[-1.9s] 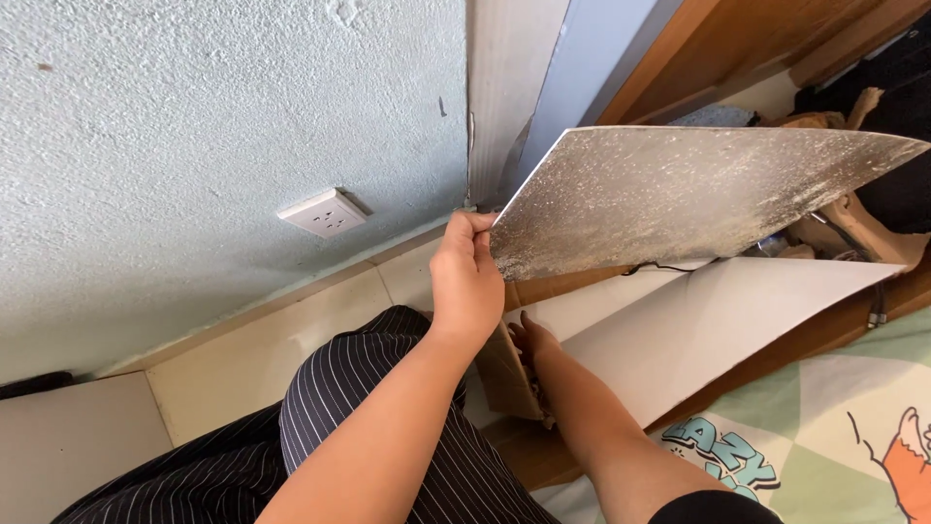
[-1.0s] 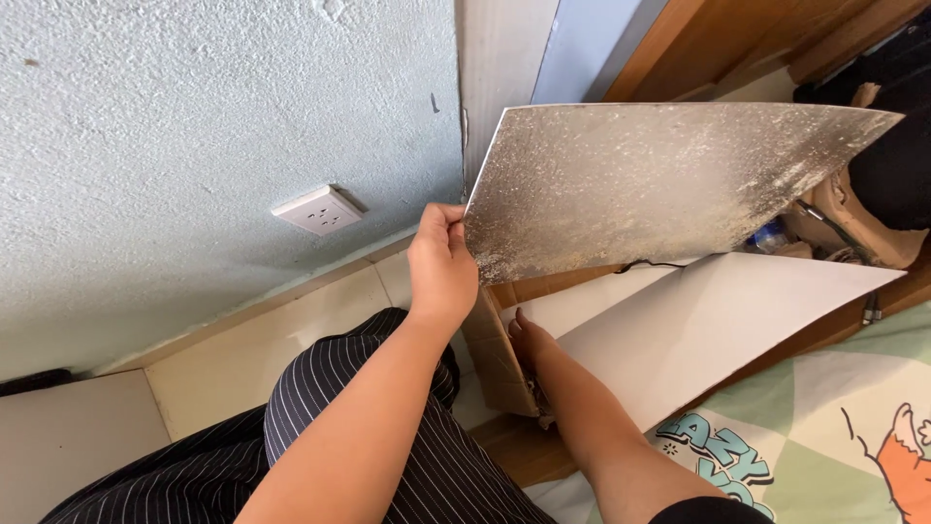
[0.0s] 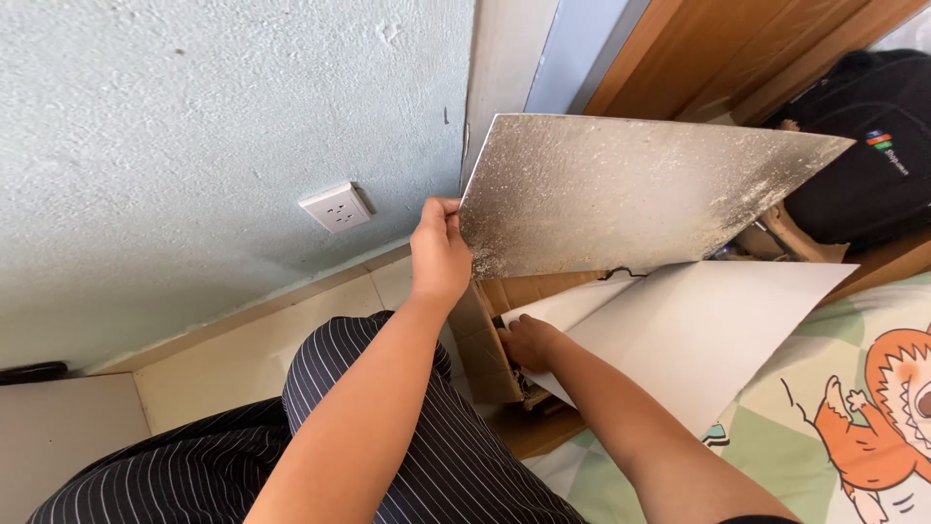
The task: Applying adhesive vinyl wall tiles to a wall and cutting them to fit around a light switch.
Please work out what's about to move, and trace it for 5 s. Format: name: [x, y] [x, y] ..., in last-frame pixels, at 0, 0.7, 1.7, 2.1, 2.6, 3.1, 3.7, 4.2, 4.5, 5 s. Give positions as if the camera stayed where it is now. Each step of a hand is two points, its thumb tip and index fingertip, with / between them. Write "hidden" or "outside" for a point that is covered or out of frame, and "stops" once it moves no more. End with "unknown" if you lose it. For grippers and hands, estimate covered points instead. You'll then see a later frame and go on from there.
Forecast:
speckled silver-grey sheet: [628, 189] [635, 192] [619, 193] [614, 199] [616, 192] [598, 163] [616, 139] [625, 125] [627, 109] [610, 101]
short white vinyl tile with THP backing: [698, 332] [698, 332] [698, 332] [660, 342] [661, 271] [628, 205] [611, 216] [605, 211] [589, 204] [589, 194]
long glossy white vinyl tile with THP backing: [570, 303] [570, 303] [570, 303] [570, 303] [570, 303] [570, 303] [570, 303] [570, 303] [570, 303] [609, 294]
left hand: [454, 215]/[456, 207] [455, 217]/[459, 208] [450, 216]/[454, 206] [447, 216]/[451, 208] [452, 215]/[457, 204] [498, 239]/[489, 209] [508, 236]/[500, 207] [506, 214]/[485, 199] [486, 200]/[464, 186] [485, 197]/[462, 185]
right hand: [516, 356]/[501, 345] [516, 360]/[510, 326] [533, 349]/[542, 331] [688, 332]/[759, 311] [689, 246]/[686, 251] [658, 152]/[650, 157] [650, 153]/[633, 160] [646, 192]/[618, 201] [572, 304]/[560, 318] [571, 329]/[550, 360]

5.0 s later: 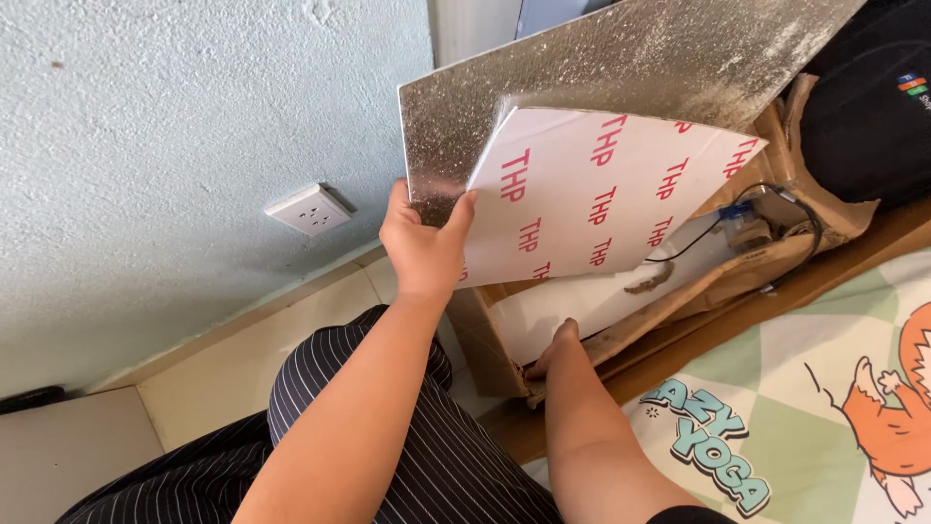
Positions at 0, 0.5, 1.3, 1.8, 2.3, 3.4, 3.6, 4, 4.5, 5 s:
speckled silver-grey sheet: [611, 80] [603, 66] [606, 73] [590, 20] outside [692, 199] [658, 188] [618, 159] [619, 148] [619, 148]
short white vinyl tile with THP backing: [589, 194] [600, 182] [584, 191] [617, 167] [680, 104] [622, 274] [633, 266] [623, 248] [585, 239] [585, 239]
long glossy white vinyl tile with THP backing: [611, 295] [614, 284] [615, 294] [623, 304] [662, 350] outside outside outside hidden hidden
left hand: [472, 194]/[447, 181] [472, 187]/[445, 176] [461, 188]/[433, 174] [458, 170]/[430, 160] [525, 48]/[481, 28] [521, 280]/[496, 276] [528, 287]/[501, 275] [508, 286]/[460, 269] [355, 218]/[433, 213] unknown
right hand: [569, 317]/[549, 348] [575, 313]/[559, 324] [575, 314]/[572, 327] [620, 277]/[618, 281] [686, 269]/[683, 275] unknown

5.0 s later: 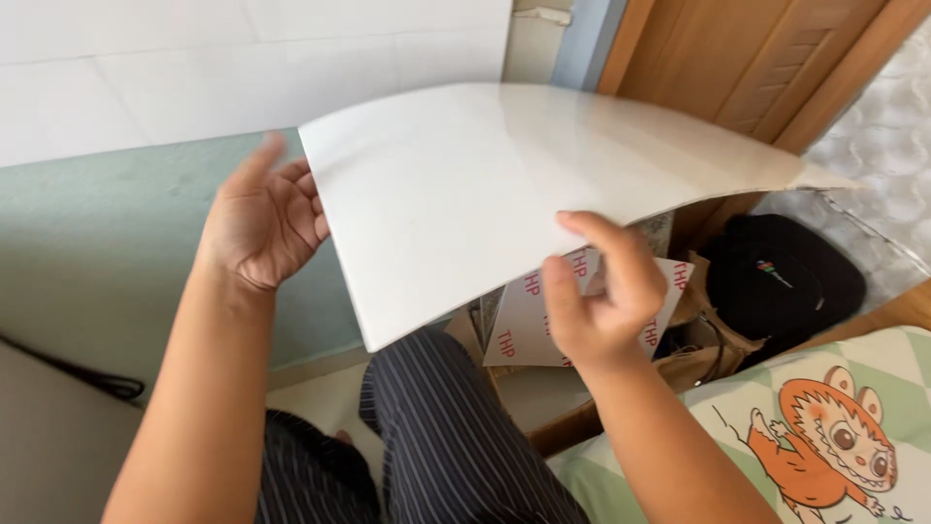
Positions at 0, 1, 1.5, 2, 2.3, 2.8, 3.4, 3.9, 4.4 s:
long glossy white vinyl tile with THP backing: [524, 175] [238, 167] [217, 144] [196, 76] outside outside outside outside outside
left hand: [241, 133]/[333, 152] outside outside outside outside outside outside outside outside
right hand: [556, 253]/[574, 214] [498, 200]/[504, 179] [468, 188]/[481, 178] [443, 138]/[463, 154] outside outside/[413, 36] outside/[415, 32] [394, 0]/[431, 24] outside

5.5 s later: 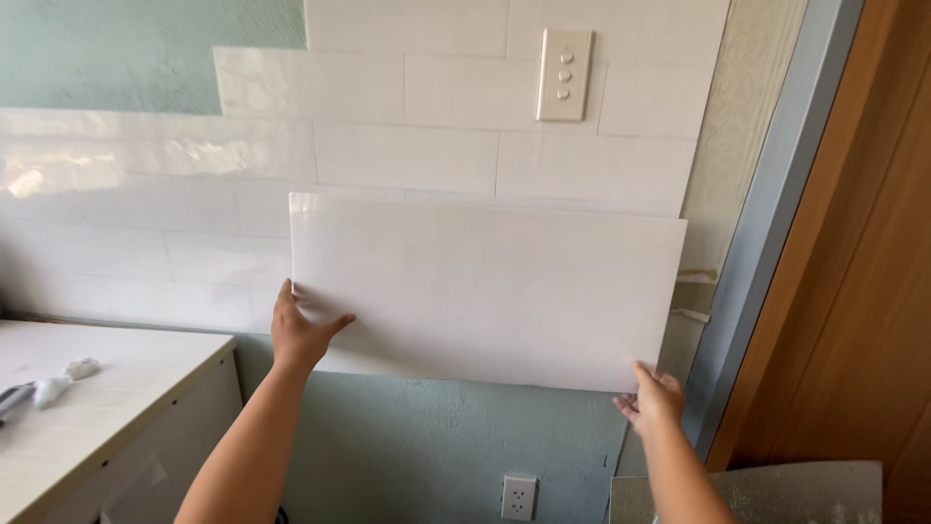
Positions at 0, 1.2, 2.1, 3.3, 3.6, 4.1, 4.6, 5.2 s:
long glossy white vinyl tile with THP backing: [480, 291] [476, 288] [491, 289] [476, 289] [477, 290] [493, 291] [496, 294] [500, 297]
left hand: [354, 320]/[283, 281] [365, 311]/[309, 280] [380, 318]/[321, 292] [373, 317]/[338, 254] [372, 320]/[340, 255] [381, 318]/[343, 256] [388, 319]/[350, 256] [392, 321]/[355, 258]
right hand: [635, 361]/[650, 372] [650, 263]/[678, 256] [654, 247]/[671, 249] [653, 253]/[666, 256] [657, 253]/[668, 257] [659, 259]/[676, 260] [657, 260]/[674, 261] [659, 265]/[674, 268]

